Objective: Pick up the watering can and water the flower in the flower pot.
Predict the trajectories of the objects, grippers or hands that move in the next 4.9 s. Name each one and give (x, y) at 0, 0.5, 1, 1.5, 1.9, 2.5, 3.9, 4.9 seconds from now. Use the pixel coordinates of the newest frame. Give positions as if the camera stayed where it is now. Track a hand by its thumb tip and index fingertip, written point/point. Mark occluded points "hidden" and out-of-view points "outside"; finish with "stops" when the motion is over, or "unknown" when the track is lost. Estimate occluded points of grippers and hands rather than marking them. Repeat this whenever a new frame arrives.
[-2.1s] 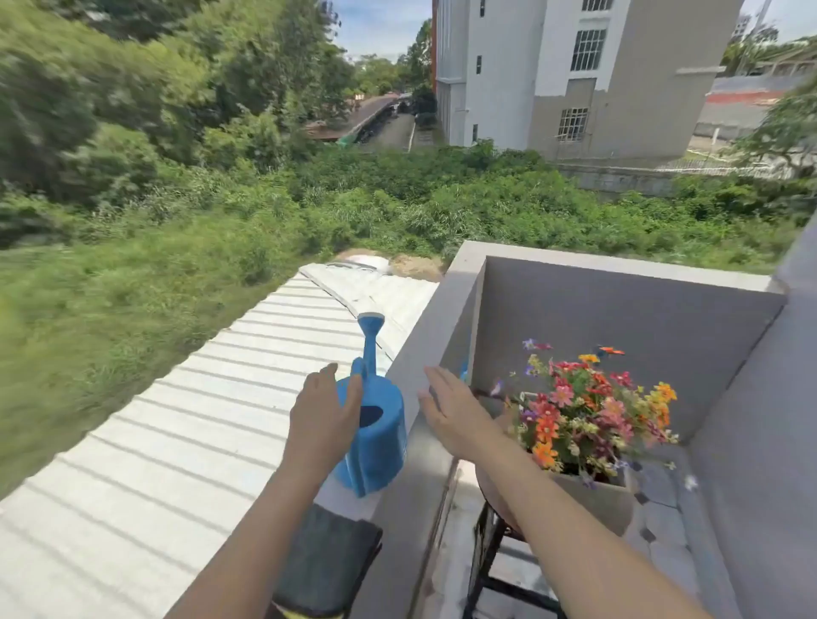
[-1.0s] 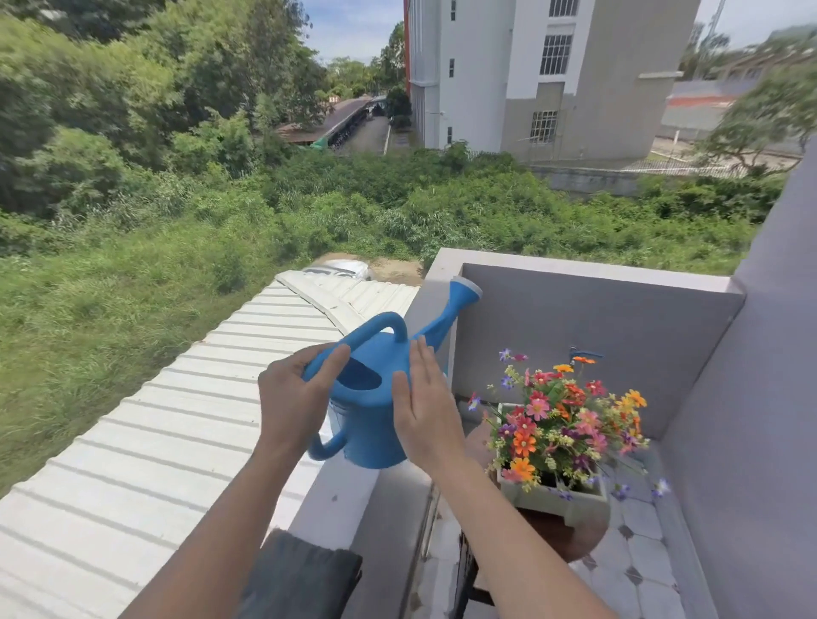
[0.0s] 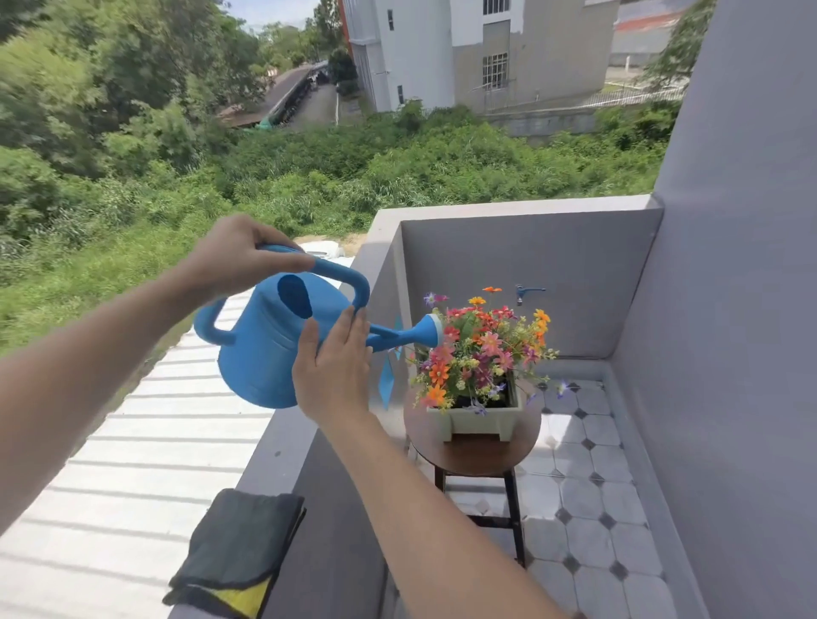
blue watering can: (283, 334) (250, 338) (285, 319) (275, 334) (287, 302) (306, 299) (275, 268) (251, 302)
left hand: (319, 259)/(307, 262) (303, 266)/(296, 270) (343, 241)/(334, 245) (337, 252)/(327, 258) (340, 215)/(329, 224) (367, 217)/(354, 224) (345, 194)/(332, 200) (324, 214)/(312, 223)
right hand: (308, 320)/(350, 304) (280, 327)/(326, 317) (315, 304)/(362, 295) (300, 317)/(355, 306) (309, 283)/(362, 276) (328, 284)/(380, 279) (303, 251)/(349, 257) (286, 278)/(343, 276)

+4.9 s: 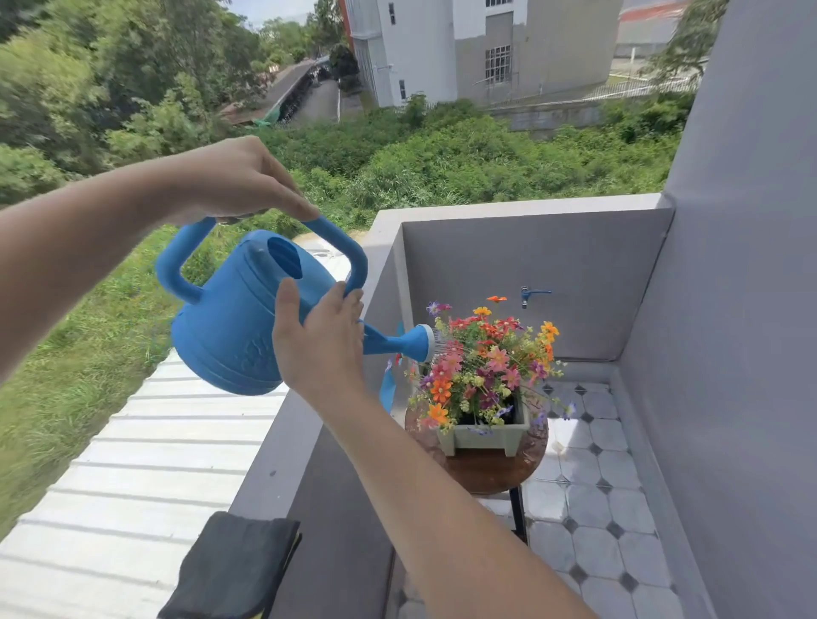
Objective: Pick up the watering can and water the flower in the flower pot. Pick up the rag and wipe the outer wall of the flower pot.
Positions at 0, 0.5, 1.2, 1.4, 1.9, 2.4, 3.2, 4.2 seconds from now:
blue watering can: (248, 310) (215, 327) (242, 305) (239, 314) (274, 293) (242, 333) (282, 378) (284, 415)
left hand: (322, 217)/(310, 226) (298, 230)/(285, 240) (323, 197)/(308, 211) (331, 217)/(317, 229) (342, 188)/(325, 203) (312, 228)/(299, 242) (237, 331)/(242, 331) (240, 400)/(260, 403)
right hand: (284, 284)/(343, 280) (256, 305)/(320, 294) (282, 277)/(344, 268) (281, 291)/(340, 285) (310, 263)/(364, 255) (278, 300)/(337, 295) (288, 340)/(313, 311) (305, 382)/(321, 355)

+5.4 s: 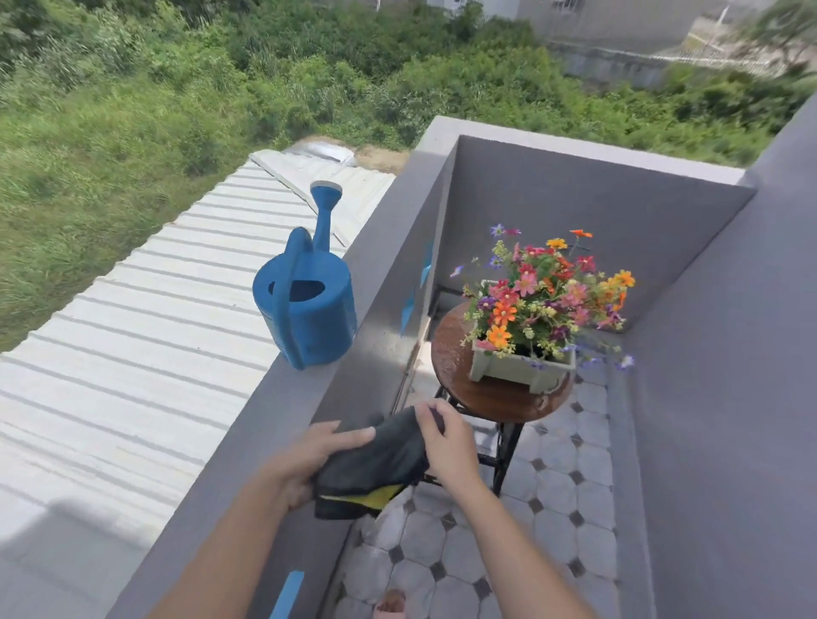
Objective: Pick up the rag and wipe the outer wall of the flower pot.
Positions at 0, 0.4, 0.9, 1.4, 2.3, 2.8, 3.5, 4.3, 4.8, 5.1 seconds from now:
dark gray and yellow rag: (374, 462) (447, 405) (464, 362) (462, 341) (466, 328) (475, 327) (512, 345) (502, 347) (475, 349) (472, 331)
pale green flower pot with colorful flowers: (527, 341) (527, 341) (524, 349) (529, 337) (521, 322) (512, 323) (510, 321) (504, 316) stops
left hand: (381, 436)/(380, 435) (412, 379)/(421, 386) (459, 340)/(467, 355) (451, 319)/(459, 335) (486, 333)/(456, 311) (472, 339)/(477, 315) (513, 366)/(532, 348) (500, 371)/(522, 358) (467, 365)/(485, 344) (466, 342)/(478, 324)
right hand: (419, 403)/(411, 415) (495, 396)/(519, 384) (541, 374)/(548, 363) (541, 345)/(536, 349) (524, 330)/(558, 351) (523, 326)/(562, 349) (544, 307)/(562, 347) (537, 300)/(554, 339) (539, 302)/(555, 341) (537, 308)/(553, 348)

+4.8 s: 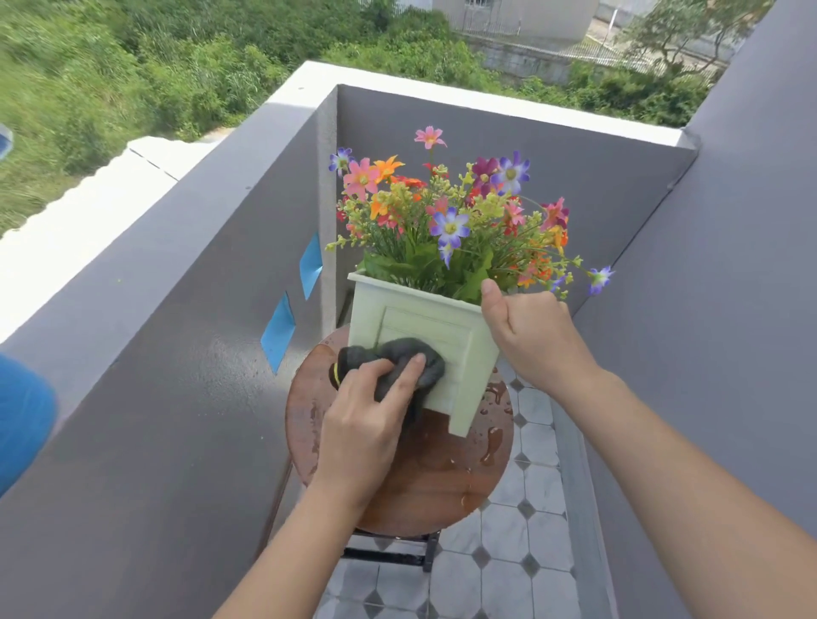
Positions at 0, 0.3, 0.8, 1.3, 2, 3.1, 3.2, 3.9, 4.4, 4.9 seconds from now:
dark gray and yellow rag: (389, 368) (379, 337) (328, 394) (360, 402) (453, 388) (400, 347) (437, 353) (456, 342) (435, 328) (377, 312)
pale green flower pot with colorful flowers: (429, 306) (428, 315) (429, 323) (444, 344) (473, 329) (481, 315) (481, 316) (476, 308) (471, 311) (481, 325)
left hand: (388, 385)/(411, 352) (381, 351)/(397, 321) (301, 343)/(320, 344) (384, 332)/(367, 335) (441, 305)/(418, 316) (396, 314)/(407, 329) (436, 331)/(435, 310) (442, 345)/(438, 289) (418, 357)/(436, 288) (371, 270)/(388, 264)
right hand: (486, 279)/(517, 338) (484, 289)/(514, 349) (488, 301)/(519, 357) (463, 361)/(508, 365) (495, 333)/(493, 344) (527, 314)/(539, 341) (527, 312)/(542, 340) (520, 310)/(542, 337) (517, 315)/(546, 345) (553, 330)/(554, 355)

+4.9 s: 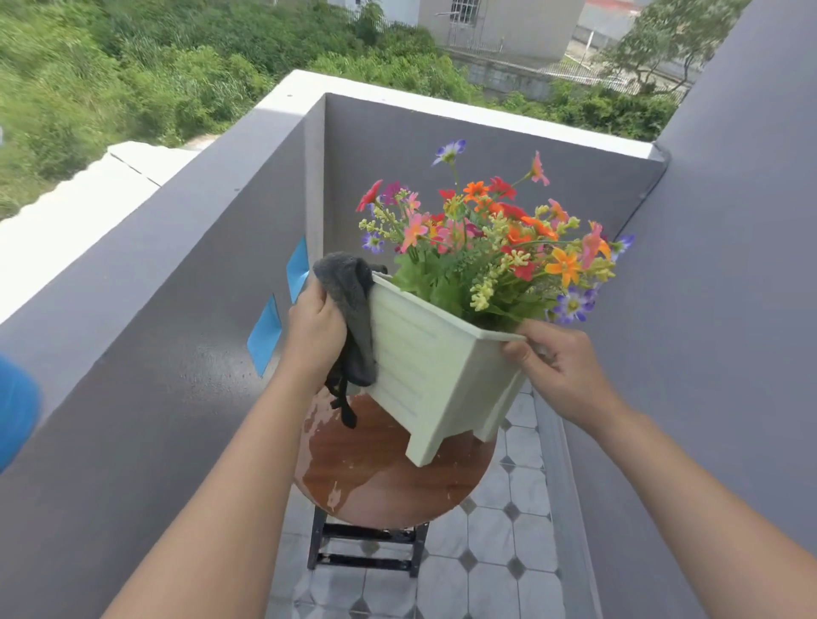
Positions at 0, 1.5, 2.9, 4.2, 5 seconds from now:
dark gray and yellow rag: (350, 319) (422, 371) (386, 384) (393, 400) (383, 379)
pale green flower pot with colorful flowers: (449, 332) (466, 336) (454, 360) (447, 352) (453, 350)
left hand: (343, 279)/(361, 273) (413, 342)/(410, 322) (374, 348)/(384, 323) (382, 398)/(400, 379) unknown
right hand: (513, 336)/(519, 360) (464, 336)/(481, 353) (474, 346)/(492, 369) (477, 341)/(494, 372) (521, 346)/(528, 374)

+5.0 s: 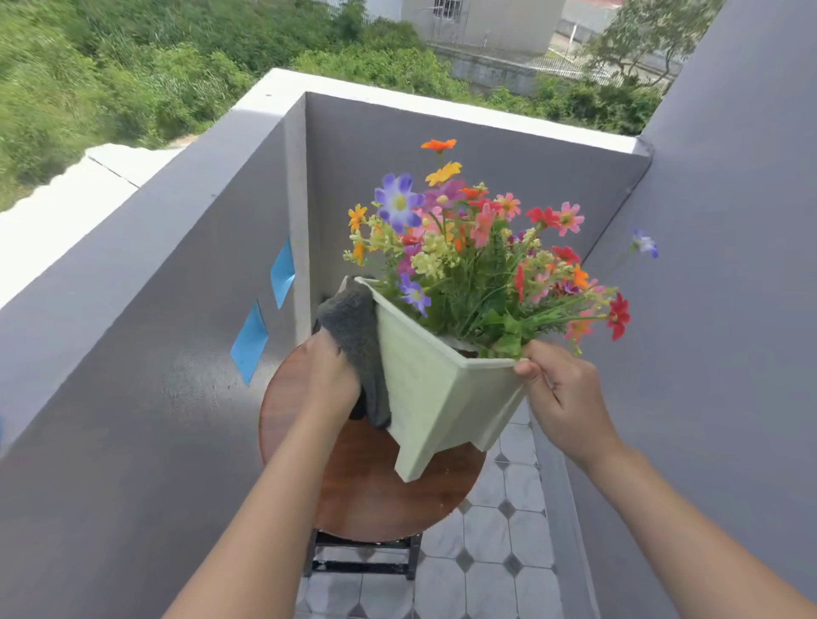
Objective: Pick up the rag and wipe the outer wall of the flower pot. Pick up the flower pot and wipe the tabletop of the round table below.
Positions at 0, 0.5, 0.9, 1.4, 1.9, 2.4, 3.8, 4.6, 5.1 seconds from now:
dark gray and yellow rag: (375, 384) (368, 371) (385, 376) (390, 326) (360, 366) (394, 455) (351, 352) (319, 474) (345, 492)
pale green flower pot with colorful flowers: (449, 351) (448, 347) (459, 348) (513, 264) (545, 272) (573, 275) (599, 263) (599, 266) (597, 273)
right hand: (521, 345)/(528, 374) (532, 345)/(527, 329) (469, 413)/(489, 357) (538, 327)/(549, 298) (568, 331)/(593, 298) (590, 329)/(616, 303) (618, 313)/(646, 287) (624, 322)/(657, 291) (616, 326)/(655, 296)

